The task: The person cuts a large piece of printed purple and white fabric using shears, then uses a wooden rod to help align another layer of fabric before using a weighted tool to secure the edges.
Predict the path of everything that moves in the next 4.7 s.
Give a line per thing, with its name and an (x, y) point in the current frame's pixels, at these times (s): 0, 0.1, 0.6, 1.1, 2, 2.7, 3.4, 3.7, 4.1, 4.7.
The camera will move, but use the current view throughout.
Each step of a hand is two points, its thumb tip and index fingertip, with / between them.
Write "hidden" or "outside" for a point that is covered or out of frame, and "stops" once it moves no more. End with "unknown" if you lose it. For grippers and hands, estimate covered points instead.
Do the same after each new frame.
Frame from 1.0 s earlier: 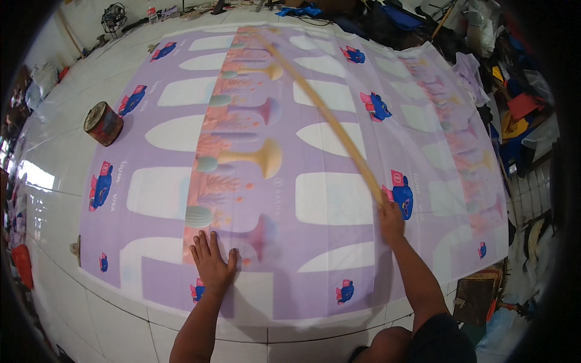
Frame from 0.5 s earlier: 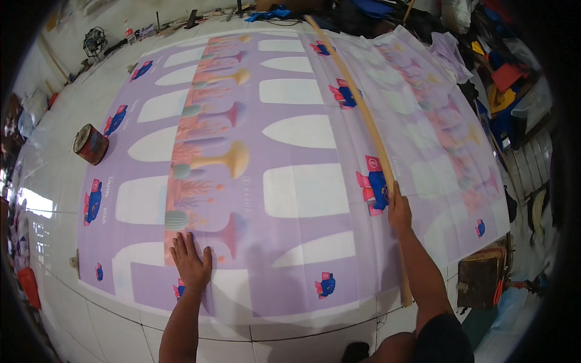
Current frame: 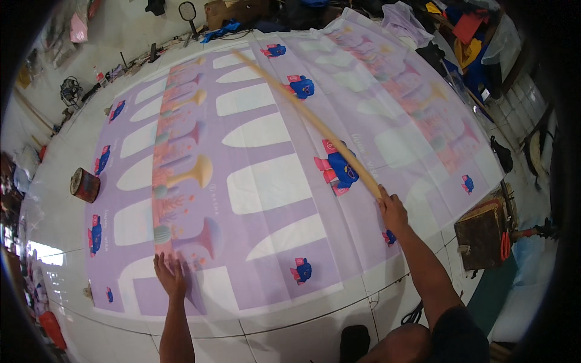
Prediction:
long wooden rod: (338, 145) (353, 139) (237, 192) (273, 173) (178, 186) (296, 129) (211, 187) (225, 195) (139, 268) outside
left hand: (174, 264)/(159, 257) (162, 284)/(149, 281) (174, 323)/(157, 318) (184, 314)/(167, 306) (174, 318)/(157, 317) (175, 319)/(158, 318) (172, 329)/(161, 324) (211, 347)/(208, 344) (233, 349)/(233, 334) (169, 356)/(178, 358)
right hand: (378, 203)/(379, 187) (384, 194)/(387, 180) (340, 259)/(335, 241) (360, 258)/(359, 242) (271, 206)/(262, 189) (334, 176)/(334, 157) (346, 253)/(345, 232) (362, 275)/(360, 257) (315, 326)/(298, 306) (316, 336)/(307, 322)

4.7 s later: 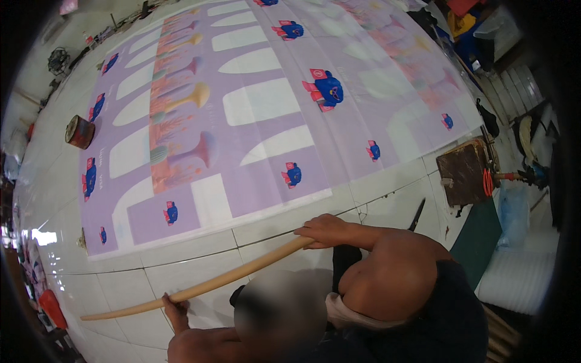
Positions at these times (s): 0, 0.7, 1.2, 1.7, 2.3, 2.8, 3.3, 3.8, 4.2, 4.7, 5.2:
long wooden rod: (200, 289) (157, 346) stops
left hand: (161, 294)/(171, 296) (96, 249)/(94, 253) (134, 141)/(127, 136) (138, 186)/(134, 187) (151, 172)/(145, 170) (146, 174)/(142, 174) (163, 159)/(161, 161) (163, 162)/(162, 164) (170, 160)/(166, 161) (170, 162)/(165, 164) (166, 164)/(163, 167)
right hand: (307, 248)/(297, 234) (263, 156)/(259, 143) (212, 114)/(220, 101) (307, 101)/(316, 97) (297, 100)/(306, 92) (300, 91)/(308, 84) (356, 212)/(356, 196) (362, 190)/(355, 188) (373, 195)/(368, 182) (377, 198)/(374, 187) (379, 195)/(368, 192)

